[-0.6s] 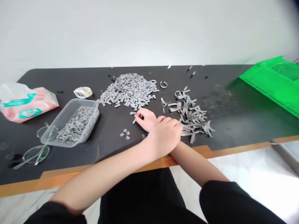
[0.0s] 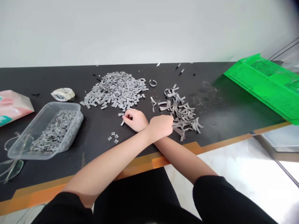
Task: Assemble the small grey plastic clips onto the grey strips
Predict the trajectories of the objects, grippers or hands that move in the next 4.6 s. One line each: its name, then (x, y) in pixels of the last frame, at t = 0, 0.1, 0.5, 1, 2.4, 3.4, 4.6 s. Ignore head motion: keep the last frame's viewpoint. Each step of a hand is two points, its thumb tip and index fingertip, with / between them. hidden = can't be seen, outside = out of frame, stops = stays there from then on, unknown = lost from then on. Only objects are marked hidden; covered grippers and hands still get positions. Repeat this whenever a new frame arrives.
grey strip: (122, 123) (123, 123) (123, 124) hidden (125, 125) (117, 120) (117, 121)
grey strip: hidden hidden hidden (150, 132) (134, 144) stops
small grey plastic clip: (113, 134) (113, 134) (113, 134) (113, 134) (113, 134) (121, 122) (120, 122)
left hand: (170, 127)/(170, 129) (168, 122)/(168, 126) (168, 123)/(167, 128) (144, 131)/(139, 139) (111, 141)/(112, 141) (115, 121)/(116, 121) (117, 122)/(119, 120)
right hand: (123, 117)/(128, 120) (123, 118)/(128, 120) (123, 119)/(128, 122) (127, 115)/(131, 118) (119, 124)/(128, 124) (116, 122)/(118, 120) (114, 121)/(117, 123)

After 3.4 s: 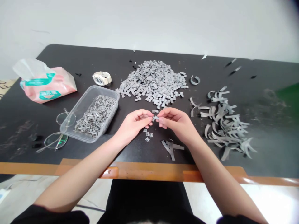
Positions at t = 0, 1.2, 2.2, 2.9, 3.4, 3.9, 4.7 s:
grey strip: (157, 118) (157, 119) (154, 122) (154, 120) (156, 121) (152, 121) (154, 123)
left hand: (155, 118)/(154, 117) (156, 121)/(157, 118) (156, 124)/(156, 120) (155, 121)/(155, 118) (158, 123)/(157, 120) (158, 125)/(157, 121) (154, 125)/(156, 123)

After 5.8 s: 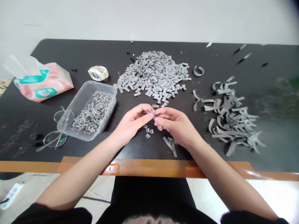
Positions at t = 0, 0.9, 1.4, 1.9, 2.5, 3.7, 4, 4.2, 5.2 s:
grey strip: (153, 113) (159, 114) (157, 119) (160, 120) (162, 122) (152, 116) (150, 114) (154, 115) (155, 116)
small grey plastic clip: (154, 115) (157, 116) (157, 120) (160, 121) (162, 122) (152, 116) (149, 111) (153, 114) (155, 116)
left hand: (155, 115)/(154, 115) (154, 112)/(149, 117) (152, 112)/(149, 116) (154, 113)/(149, 117) (160, 115)/(154, 124) (152, 116)/(155, 119) (149, 112)/(150, 116) (151, 114)/(152, 118) (153, 118)/(149, 126)
right hand: (154, 119)/(155, 117) (156, 116)/(157, 116) (155, 119)/(155, 119) (157, 114)/(161, 124) (160, 115)/(161, 124) (152, 120)/(157, 117) (149, 126)/(150, 117) (155, 117)/(154, 115) (157, 116)/(158, 116)

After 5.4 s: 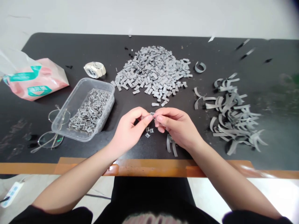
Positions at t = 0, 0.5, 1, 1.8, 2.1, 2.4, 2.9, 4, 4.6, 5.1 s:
grey strip: (153, 114) (155, 117) (155, 119) (153, 118) (152, 118) (153, 118) (150, 122) (154, 123) (154, 129) (159, 130)
small grey plastic clip: (153, 115) (155, 117) (155, 119) (154, 118) (153, 118) (153, 118) (152, 122) (156, 123) (155, 129) (159, 130)
left hand: (153, 117)/(149, 125) (155, 120)/(155, 125) (155, 122)/(153, 127) (155, 121)/(155, 123) (154, 121)/(156, 124) (155, 119)/(154, 124) (151, 125)/(150, 128) (158, 127)/(154, 130) (159, 132)/(149, 140) (161, 131)/(153, 139)
right hand: (156, 117)/(156, 116) (155, 118)/(155, 116) (155, 118)/(156, 120) (154, 121)/(156, 117) (154, 119)/(157, 119) (154, 120)/(154, 119) (154, 122)/(155, 122) (156, 122)/(156, 120) (157, 130)/(155, 130) (162, 129)/(165, 134)

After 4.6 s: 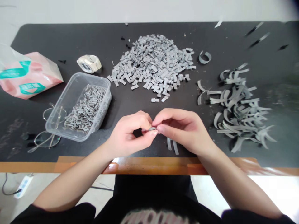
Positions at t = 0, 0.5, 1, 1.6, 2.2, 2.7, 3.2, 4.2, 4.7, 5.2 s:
grey strip: (153, 128) (158, 128) (157, 126) (155, 115) (154, 119) (157, 115) (156, 114) (151, 120) (157, 107) (173, 96)
small grey plastic clip: (153, 128) (158, 128) (157, 126) (155, 117) (154, 121) (154, 117) (154, 116) (150, 120) (157, 107) (173, 96)
left hand: (158, 131)/(147, 140) (160, 130)/(152, 138) (158, 128)/(151, 137) (153, 120)/(153, 120) (156, 123)/(147, 133) (157, 120)/(157, 120) (158, 119)/(151, 123) (159, 122)/(149, 130) (155, 113)/(145, 131) (157, 125)/(156, 128)
right hand: (155, 129)/(154, 129) (162, 128)/(165, 133) (158, 122)/(164, 130) (160, 116)/(161, 122) (155, 120)/(156, 118) (158, 114)/(160, 113) (154, 121)/(155, 116) (153, 121)/(163, 136) (159, 110)/(161, 122) (164, 132)/(167, 129)

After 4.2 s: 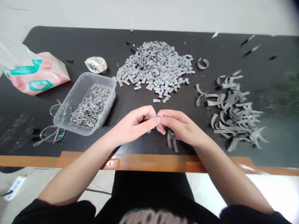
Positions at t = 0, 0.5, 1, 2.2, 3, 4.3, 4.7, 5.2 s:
grey strip: (155, 116) (160, 105) (174, 96) stops
grey strip: (169, 140) (169, 140) (169, 140) (158, 116) (174, 100) (156, 114) (164, 114) (164, 116)
small grey plastic clip: (154, 116) (160, 105) (174, 96) stops
small grey plastic clip: (153, 126) (153, 126) (153, 126) (153, 126) (162, 119) (159, 115) (160, 114) (158, 112)
left hand: (161, 119)/(152, 126) (158, 111)/(148, 127) (159, 123)/(157, 127) (154, 123)/(153, 127) (161, 122)/(160, 120) (157, 117)/(157, 114) (160, 116)/(158, 114) (159, 113)/(158, 112)
right hand: (156, 118)/(165, 132) (162, 108)/(163, 120) (165, 130)/(167, 128) (162, 117)/(166, 115) (175, 105)/(173, 103) (160, 117)/(160, 115) (169, 116)/(165, 113) (164, 118)/(161, 116)

